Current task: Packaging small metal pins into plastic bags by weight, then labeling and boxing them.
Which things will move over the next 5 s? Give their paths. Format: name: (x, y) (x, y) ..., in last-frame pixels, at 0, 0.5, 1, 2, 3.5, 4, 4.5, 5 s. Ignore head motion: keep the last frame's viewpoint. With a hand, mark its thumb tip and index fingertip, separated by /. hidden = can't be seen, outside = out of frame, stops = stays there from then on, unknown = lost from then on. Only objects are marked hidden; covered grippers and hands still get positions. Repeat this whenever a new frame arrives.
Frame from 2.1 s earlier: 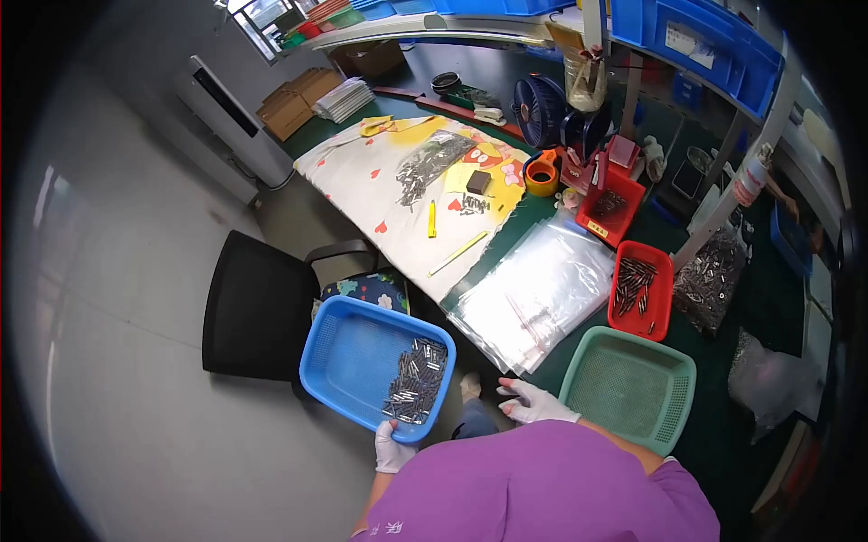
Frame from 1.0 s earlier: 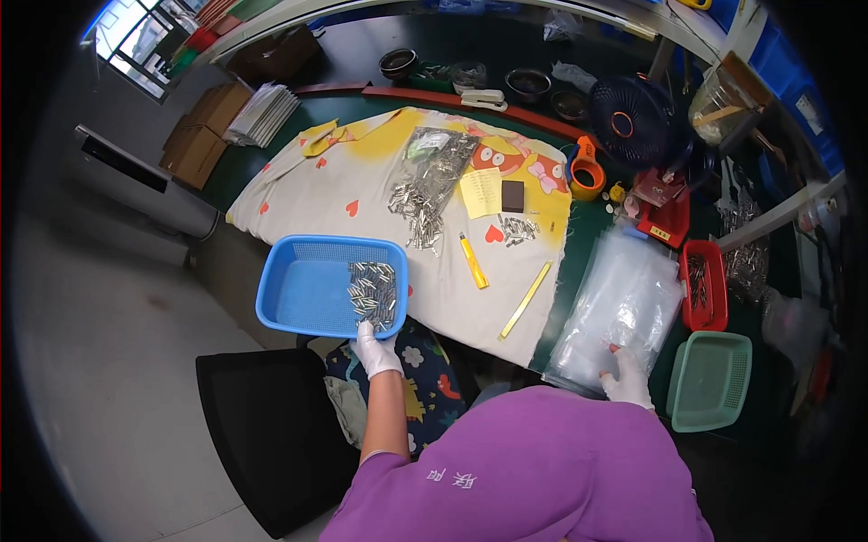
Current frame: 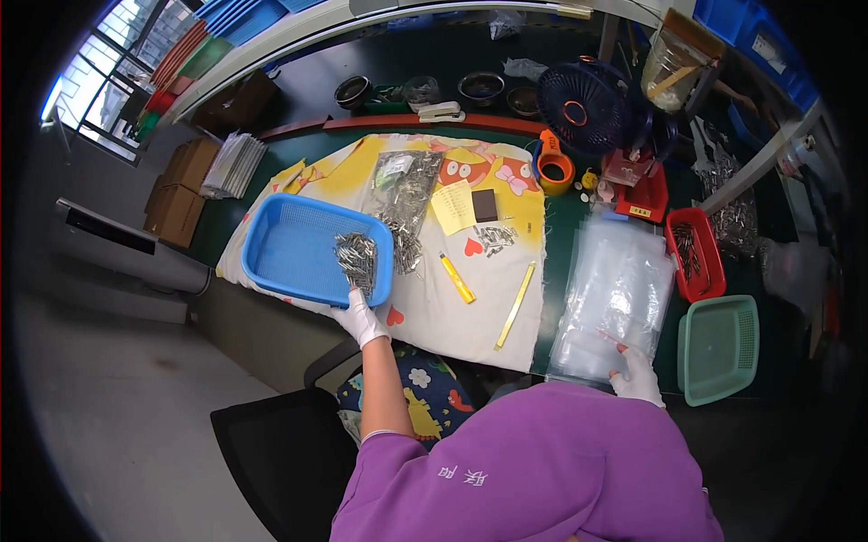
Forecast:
blue plastic basket: (317, 252) (311, 257) (321, 199) (297, 247) (317, 265) stops
bunch of small metal pins: (357, 260) (347, 269) (356, 232) (390, 243) stops
left hand: (353, 285)/(334, 288) (347, 290)/(325, 296) (356, 248)/(321, 254) (310, 272)/(313, 274) (566, 352)/(571, 343) (615, 331)/(607, 341) (614, 319)/(611, 322) (607, 329)/(601, 332)
right hand: (614, 374)/(622, 349) (612, 371)/(617, 345) (613, 372)/(621, 348) (615, 370)/(622, 347) (660, 325)/(661, 315) (634, 335)/(635, 331) (627, 333)/(626, 328) (642, 314)/(636, 314)

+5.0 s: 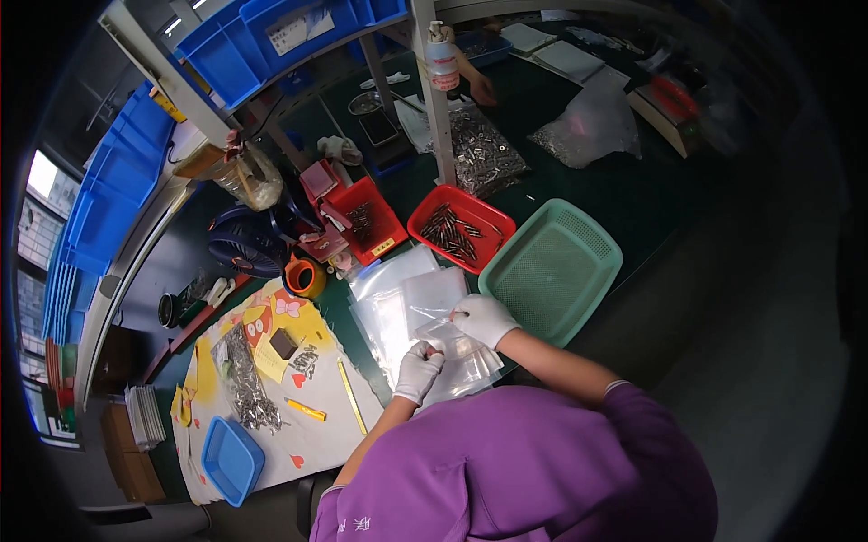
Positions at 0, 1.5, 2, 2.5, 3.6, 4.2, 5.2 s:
clear zip bag: hidden hidden hidden (434, 343) (428, 319) (424, 317) (427, 310)
left hand: (439, 351)/(437, 357) (413, 406)/(422, 412) (410, 414)/(413, 414) (442, 369)/(445, 382) (428, 351)/(438, 337) (422, 343)/(430, 330) (428, 335)/(436, 325)
right hand: (450, 320)/(451, 321) (399, 389)/(398, 389) (396, 352)/(392, 338) (455, 358)/(452, 354) (448, 330)/(448, 323) (436, 308)/(440, 304) (458, 306)/(461, 300)

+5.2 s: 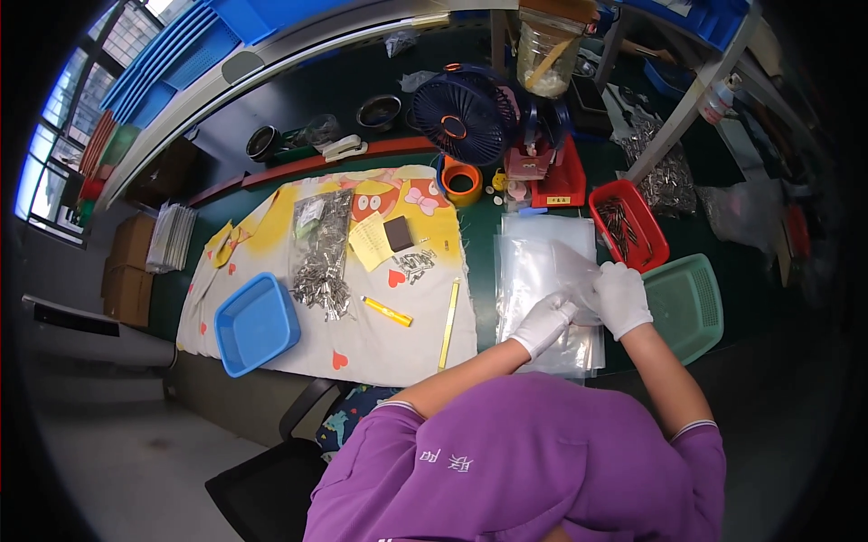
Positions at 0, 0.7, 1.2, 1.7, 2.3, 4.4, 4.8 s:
clear zip bag: (575, 280) (603, 264) (610, 359) (622, 336) (655, 358) (765, 299) (777, 283)
clear zip bag: hidden hidden (582, 277) (578, 275) (606, 265) (709, 274) (749, 278)
left hand: (575, 304)/(576, 298) (560, 273)/(566, 279) (571, 280)/(574, 283) (568, 290)/(571, 283) (550, 313)/(540, 281) (708, 289)/(702, 304) (780, 285)/(762, 274)
right hand: (599, 292)/(603, 288) (651, 252)/(654, 246) (600, 301)/(603, 301) (603, 277)/(607, 277) (683, 272)/(668, 268) (774, 316)/(775, 305) (785, 291)/(785, 281)

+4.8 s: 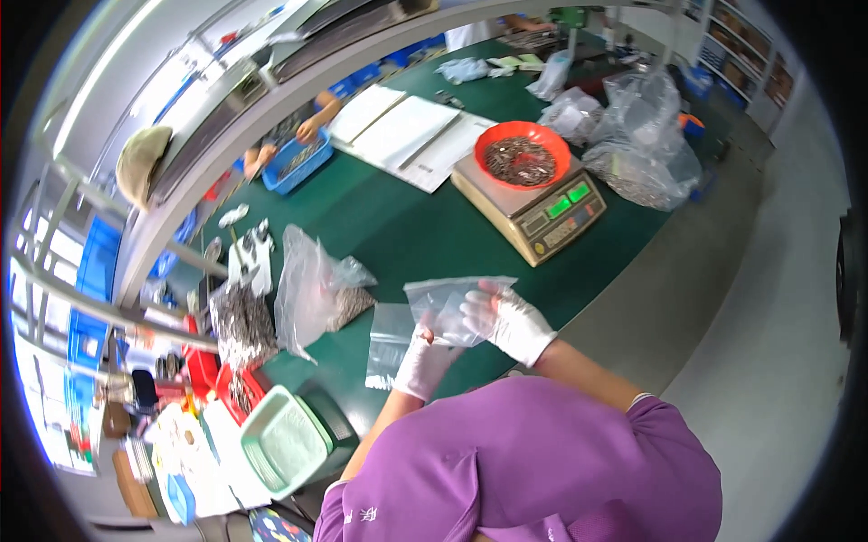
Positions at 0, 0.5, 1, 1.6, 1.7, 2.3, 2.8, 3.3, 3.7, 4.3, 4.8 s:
clear zip bag: (454, 309) (447, 289) (419, 299) (447, 294) (441, 306) (456, 295) (439, 298) (426, 328) stops
left hand: (427, 327)/(441, 304) (439, 344)/(423, 331) (404, 329)/(409, 323) (450, 328)/(445, 328) (427, 327)/(428, 322) (427, 331)/(431, 330) (441, 330)/(449, 334) (443, 332)/(445, 334) (448, 334)/(452, 335) (456, 344)/(452, 344) (434, 341)/(423, 331)
right hand: (495, 297)/(482, 285) (480, 266)/(469, 266) (460, 301)/(444, 308) (447, 330)/(436, 322) (452, 326)/(440, 321) (487, 257)/(478, 253) (452, 326)/(444, 322) (448, 336)/(440, 326) (454, 336)/(447, 327) (461, 337)/(464, 334) (465, 338)/(456, 334)

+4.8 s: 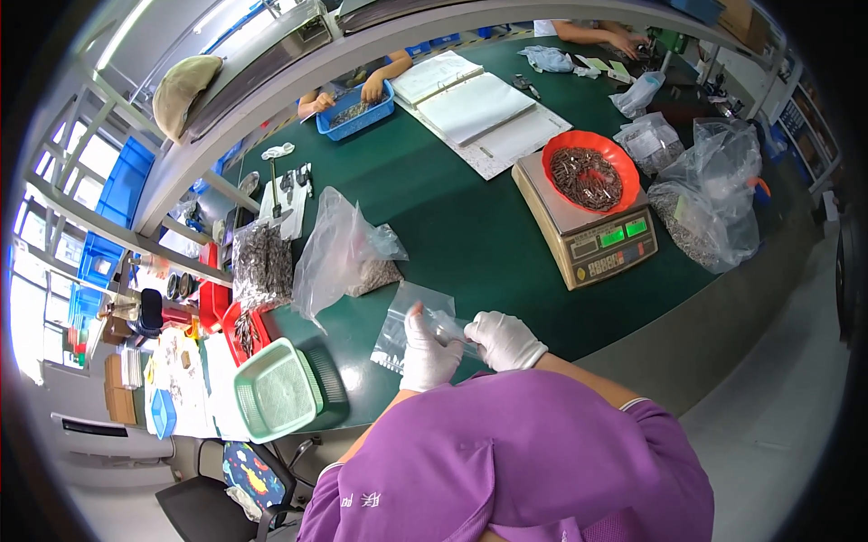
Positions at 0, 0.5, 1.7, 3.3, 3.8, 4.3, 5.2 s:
clear zip bag: (448, 329) (473, 328) (493, 296) (488, 289) stops
clear zip bag: (407, 325) (407, 325) (411, 328) (436, 338) (436, 341) (447, 344) (481, 328)
left hand: (449, 337)/(441, 323) (441, 345)/(438, 330) (393, 354)/(372, 351) (453, 346)/(455, 346) (461, 337)/(459, 340) (464, 342)/(466, 341) (480, 355)/(479, 356)
right hand: (481, 342)/(473, 335) (500, 330)/(492, 323) (512, 359)/(517, 354) (463, 354)/(447, 327) (465, 353)/(453, 331) (471, 349)/(459, 332) (496, 329)/(503, 325)

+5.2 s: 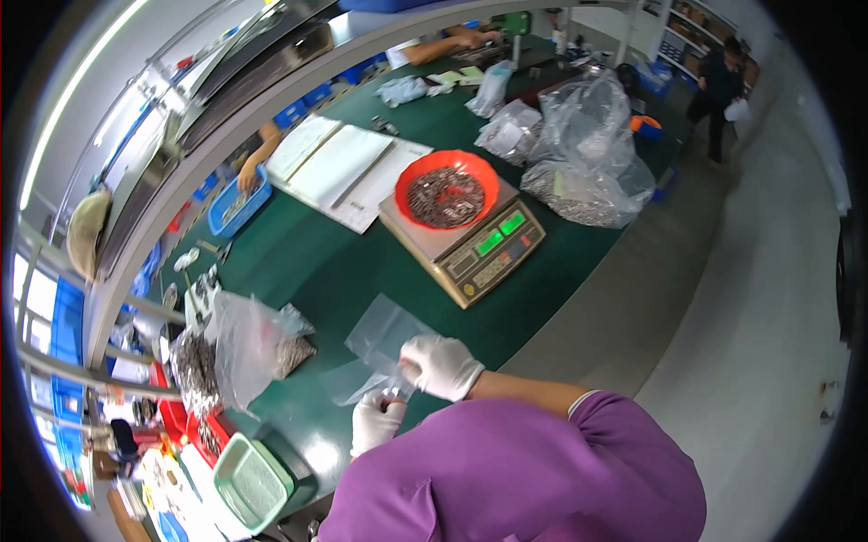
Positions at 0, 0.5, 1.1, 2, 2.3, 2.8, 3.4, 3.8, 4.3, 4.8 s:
clear zip bag: (391, 335) (391, 335) (391, 335) (403, 339) (406, 339) (401, 360) (396, 364) (393, 354) (415, 342) (430, 348)
clear zip bag: (369, 381) (392, 379) (365, 376) (334, 344) (334, 344) (334, 344) (334, 344) (334, 344) (334, 344) (332, 334)
left hand: (398, 400)/(398, 401) (380, 380)/(370, 366) (333, 396)/(323, 377) (365, 393)/(336, 370) (383, 402)/(382, 405) (384, 384)/(395, 380) (378, 379)/(381, 370) (368, 370)/(363, 358) (392, 366)/(370, 333) (387, 364)/(364, 351)
right hand: (400, 373)/(405, 367) (405, 379)/(401, 375) (389, 376)/(388, 371) (432, 363)/(433, 359) (434, 365)/(435, 361) (393, 390)/(393, 384) (402, 372)/(403, 368) (398, 364)/(393, 362) (396, 370)/(389, 360) (408, 338)/(408, 320)

